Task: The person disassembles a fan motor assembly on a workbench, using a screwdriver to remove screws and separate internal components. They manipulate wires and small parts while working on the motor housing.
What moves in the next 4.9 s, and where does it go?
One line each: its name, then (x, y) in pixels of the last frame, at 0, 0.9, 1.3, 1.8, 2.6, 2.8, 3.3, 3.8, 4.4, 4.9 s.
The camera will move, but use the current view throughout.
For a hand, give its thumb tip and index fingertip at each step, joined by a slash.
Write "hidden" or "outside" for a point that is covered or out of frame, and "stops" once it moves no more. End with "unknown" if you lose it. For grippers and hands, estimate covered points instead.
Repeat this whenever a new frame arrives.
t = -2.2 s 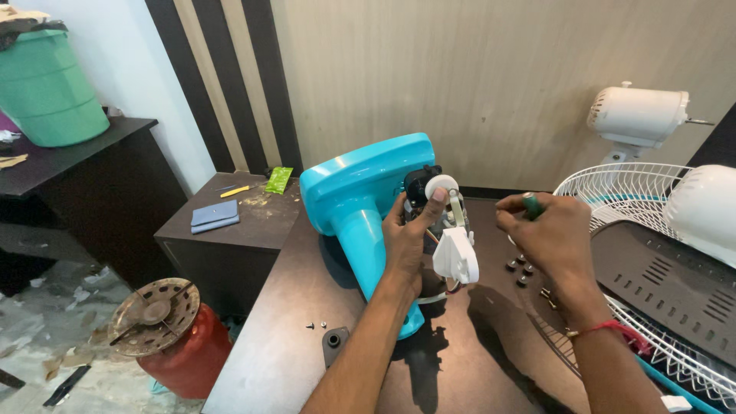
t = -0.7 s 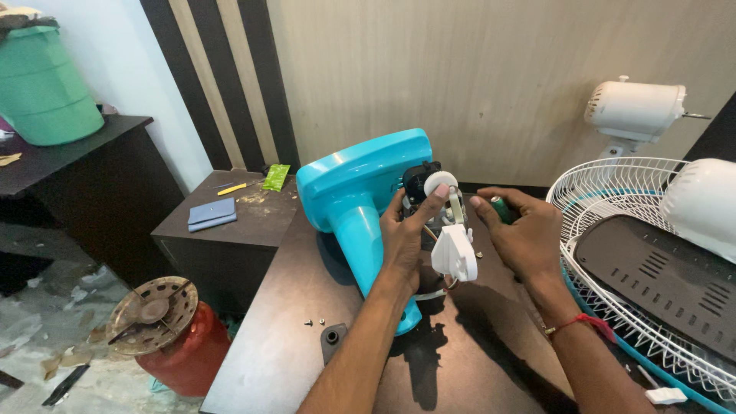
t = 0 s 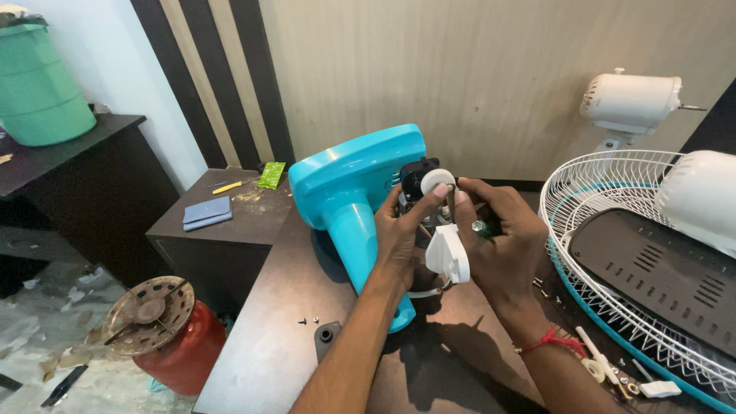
green-handled screwdriver: (484, 228) (494, 221) (491, 212) (487, 211) (538, 197) (537, 187) (523, 176) (502, 189) (518, 183) (509, 186)
left hand: (441, 192)/(434, 183) (434, 189)/(438, 188) (441, 192)/(441, 190) (432, 184)/(439, 188) (421, 178)/(431, 182) (401, 176)/(426, 179) (401, 182)/(429, 182) (411, 199)/(432, 179) (417, 199)/(435, 181) (437, 191)/(444, 195)
right hand: (459, 196)/(465, 181) (448, 209)/(463, 188) (453, 202)/(466, 190) (453, 198)/(464, 191) (607, 178)/(549, 179) (570, 177)/(533, 186) (508, 182)/(506, 158) (451, 209)/(470, 172) (471, 204)/(492, 175) (462, 212)/(484, 182)

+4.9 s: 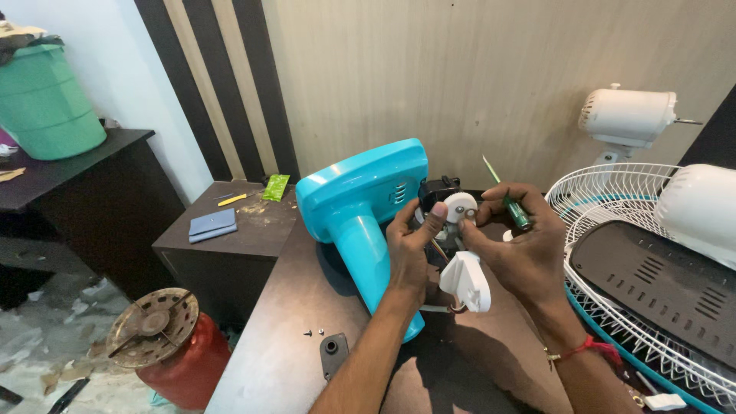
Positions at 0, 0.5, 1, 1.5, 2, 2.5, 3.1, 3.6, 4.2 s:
green-handled screwdriver: (509, 200) (520, 190) (538, 194) (541, 221) (534, 219) (520, 224) (509, 224) (557, 210) (575, 196)
fan motor assembly with white bracket: (447, 228) (437, 220) (473, 235) (492, 261) (489, 260) (483, 265) (479, 273) (477, 285) (477, 303)
left hand: (440, 205)/(446, 209) (457, 220)/(440, 195) (495, 270)/(483, 216) (502, 302)/(496, 231) (496, 284)/(502, 237) (474, 285)/(491, 241) (475, 306)/(483, 254) (464, 322)/(488, 268) (454, 333)/(492, 291)
right hand: (465, 225)/(485, 197) (481, 214)/(499, 178) (506, 241)/(519, 194) (535, 294)/(530, 231) (532, 298)/(527, 237) (515, 301)/(514, 243) (509, 318)/(486, 231) (553, 218)/(543, 215) (598, 181)/(563, 181)

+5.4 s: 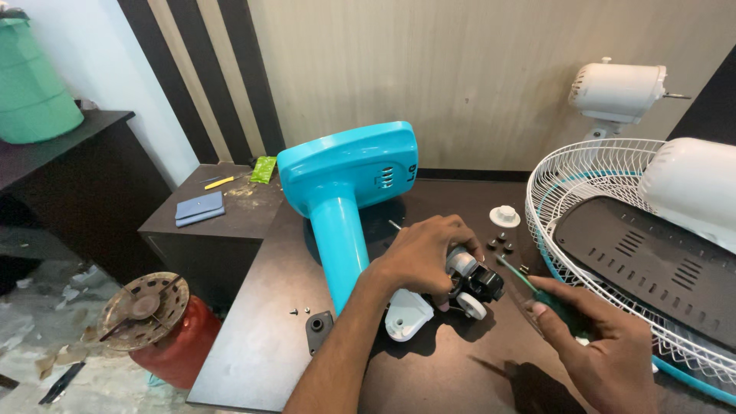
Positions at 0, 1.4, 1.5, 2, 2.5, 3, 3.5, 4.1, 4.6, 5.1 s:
green-handled screwdriver: (541, 294) (515, 317) (516, 317) (517, 315) (516, 313) (516, 313) (513, 311) (501, 300) (501, 302) (505, 307)
right hand: (535, 314)/(538, 286) (506, 322)/(512, 305) (507, 320)/(514, 306) (506, 318)/(514, 303) (505, 315)/(512, 299) (504, 317)/(512, 302) (524, 299)/(522, 343) (510, 301)/(506, 332) (502, 313)/(507, 309) (511, 295)/(518, 338)

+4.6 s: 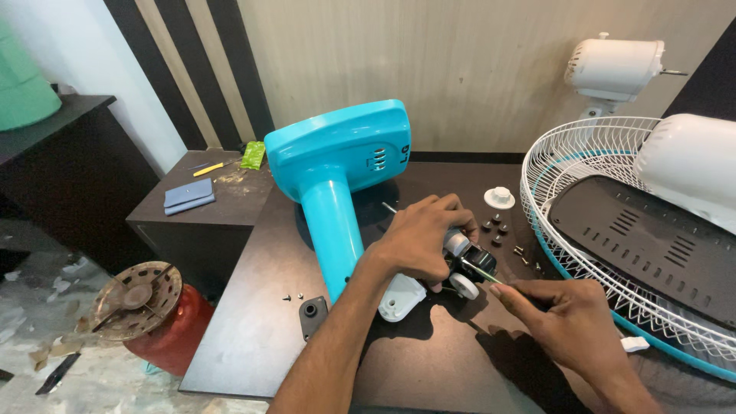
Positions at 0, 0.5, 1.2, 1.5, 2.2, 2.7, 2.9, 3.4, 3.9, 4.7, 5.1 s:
green-handled screwdriver: (498, 283) (502, 288) (506, 293) (506, 290) (504, 291) (513, 295) (513, 296) (513, 291) (504, 291) (517, 294) (506, 289)
left hand: (436, 283)/(466, 243) (440, 280)/(468, 246) (438, 282)/(468, 243) (437, 285)/(467, 246) (440, 284)/(470, 245) (438, 286)/(469, 244) (438, 291)/(470, 245) (450, 294)/(478, 245) (455, 283)/(482, 245) (470, 239)/(476, 240) (472, 237)/(475, 246)
right hand: (499, 294)/(504, 290) (508, 276)/(515, 318) (490, 295)/(511, 284) (506, 289)/(515, 281) (518, 282)/(510, 318) (498, 297)/(509, 292) (537, 273)/(513, 304) (500, 291)/(513, 289) (501, 291)/(508, 293) (513, 290)/(528, 268) (511, 286)/(524, 272)

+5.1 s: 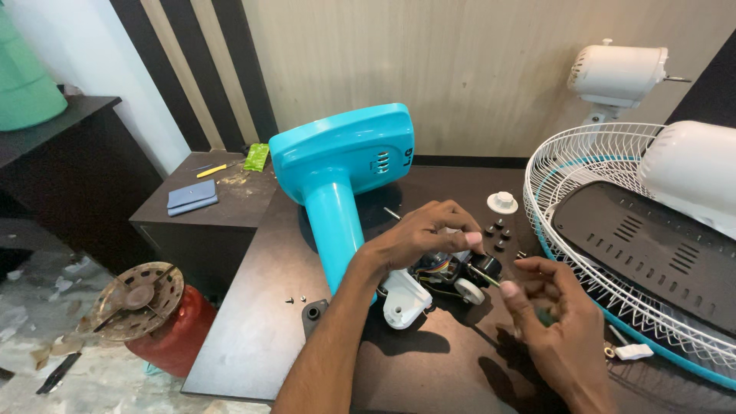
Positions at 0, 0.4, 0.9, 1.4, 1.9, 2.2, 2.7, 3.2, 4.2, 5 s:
green-handled screwdriver: (507, 291) (514, 299) (505, 296) (510, 301) (504, 299) (509, 300) (505, 295) (515, 297) (486, 287) (536, 289)
left hand: (473, 240)/(476, 248) (473, 242)/(475, 247) (475, 269)/(475, 253) (453, 276)/(470, 258) (457, 278)/(466, 264) (456, 278)/(466, 263) (459, 277)/(469, 257) (459, 279)/(476, 252) (456, 282)/(482, 244) (472, 289)/(485, 248)
right hand: (512, 288)/(525, 274) (506, 299)/(523, 272) (511, 280)/(506, 268) (493, 298)/(513, 280) (502, 297)/(514, 275) (491, 300)/(507, 285) (500, 291)/(503, 280) (496, 294)/(505, 268) (475, 284)/(487, 270) (519, 298)/(523, 303)

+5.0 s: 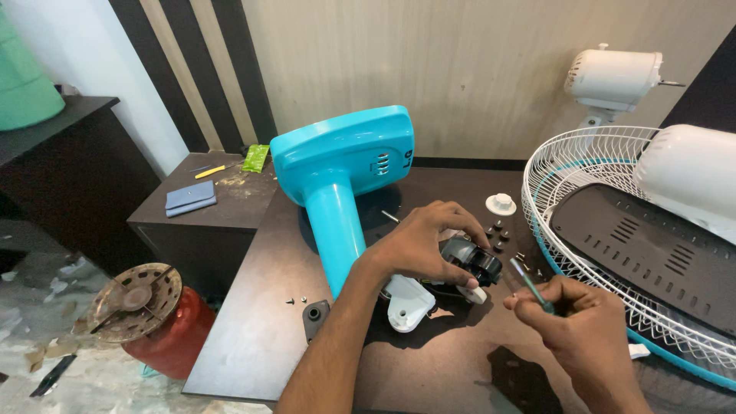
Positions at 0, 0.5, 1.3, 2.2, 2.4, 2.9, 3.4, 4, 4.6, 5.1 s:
green-handled screwdriver: (535, 290) (524, 307) (546, 302) (536, 274) (563, 285) (547, 285) (539, 283) (547, 270) (534, 278) (535, 278)
fan motor assembly with white bracket: (461, 260) (463, 260) (462, 258) (464, 251) (466, 250) (466, 253) (464, 253) (465, 255) (445, 246) (439, 245)
left hand: (472, 290)/(485, 249) (470, 292)/(487, 249) (496, 287)/(474, 235) (491, 263)/(468, 231) (491, 261)/(469, 234) (491, 261)/(462, 241) (492, 261)/(459, 241) (501, 280)/(485, 235) (475, 254)/(471, 225) (481, 255)/(470, 231)
right hand: (518, 299)/(522, 304) (501, 307)/(511, 297) (518, 305)/(536, 289) (549, 282)/(546, 281) (534, 282)/(540, 296) (506, 291)/(514, 307) (498, 297)/(518, 262) (507, 293)/(542, 309) (493, 289)/(530, 320) (497, 290)/(528, 317)

